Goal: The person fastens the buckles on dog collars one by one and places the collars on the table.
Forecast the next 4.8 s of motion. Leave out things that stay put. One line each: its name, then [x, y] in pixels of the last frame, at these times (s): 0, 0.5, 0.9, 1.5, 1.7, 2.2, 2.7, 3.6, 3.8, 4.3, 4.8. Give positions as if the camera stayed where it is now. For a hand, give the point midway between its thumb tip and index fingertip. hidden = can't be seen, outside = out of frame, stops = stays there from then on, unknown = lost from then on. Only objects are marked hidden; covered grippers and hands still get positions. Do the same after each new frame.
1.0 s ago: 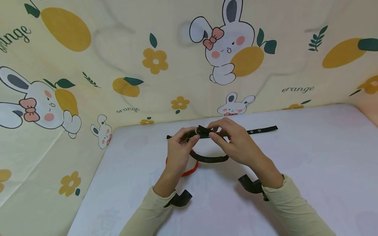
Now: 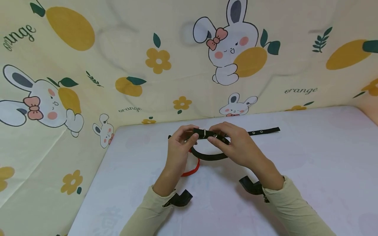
right hand: [212, 137] [215, 136] [215, 136] [214, 139] [215, 138] [213, 140] [216, 140] [219, 130] stops

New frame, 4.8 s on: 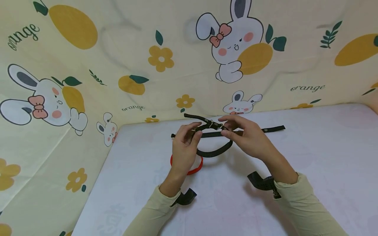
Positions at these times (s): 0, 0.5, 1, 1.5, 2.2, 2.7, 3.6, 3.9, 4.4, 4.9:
left hand: [206, 128] [200, 126] [211, 134] [211, 134] [211, 133] [210, 132] [197, 126] [198, 127] [203, 132] [195, 125]
right hand: [223, 127] [226, 125] [220, 128] [221, 130] [222, 134] [217, 135] [222, 126] [224, 128] [227, 129] [224, 135]

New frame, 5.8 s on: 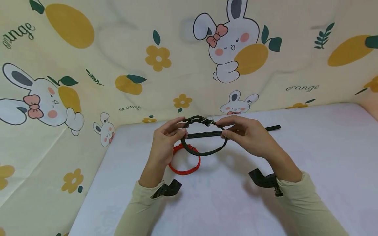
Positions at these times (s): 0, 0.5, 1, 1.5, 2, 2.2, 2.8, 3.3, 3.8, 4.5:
black dog collar: [204, 136] [206, 137] [219, 143] [225, 149] [220, 153] stops
larger black dog collar: [216, 134] [216, 134] [216, 134] [216, 134] [216, 134] [216, 134] [216, 134] [226, 132] [228, 132] [225, 127]
left hand: [189, 124] [191, 125] [202, 143] [211, 144] [210, 149] [209, 150] [192, 137] [177, 137] [176, 136] [176, 124]
right hand: [222, 130] [221, 136] [234, 138] [238, 145] [233, 150] [232, 151] [245, 137] [278, 130] [274, 124] [265, 113]

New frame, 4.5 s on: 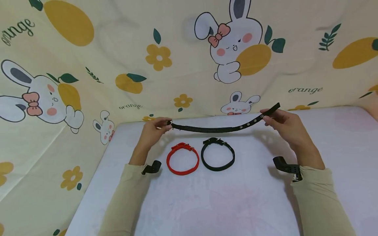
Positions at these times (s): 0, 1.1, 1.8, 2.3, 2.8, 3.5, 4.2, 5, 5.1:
larger black dog collar: [224, 130] [224, 131] [221, 133] [222, 137] [221, 134] [222, 137] [222, 137] stops
left hand: [175, 123] [202, 118] [208, 124] [214, 128] [208, 122] [215, 126] stops
right hand: [266, 115] [248, 113] [230, 128] [225, 132] [230, 129] [228, 130] [230, 130] [224, 124] [224, 125]

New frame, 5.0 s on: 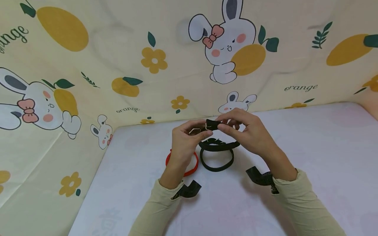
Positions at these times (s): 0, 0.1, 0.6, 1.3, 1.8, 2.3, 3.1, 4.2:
right hand: [222, 125] [222, 125] [222, 127] [219, 129] [224, 127] [222, 130] [224, 129] [230, 120]

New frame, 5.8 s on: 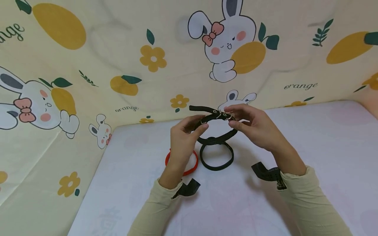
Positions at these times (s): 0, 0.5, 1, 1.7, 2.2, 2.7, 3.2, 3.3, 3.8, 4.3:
larger black dog collar: [217, 128] [213, 127] [214, 131] [212, 134] [212, 134] [213, 134] [216, 133] [217, 133] [219, 135] hidden
left hand: [210, 120] [209, 121] [216, 127] [219, 130] [219, 129] [214, 125] [202, 118] [201, 118] [205, 123] unknown
right hand: [230, 116] [230, 116] [223, 123] [225, 129] [225, 129] [222, 128] [230, 120] stops

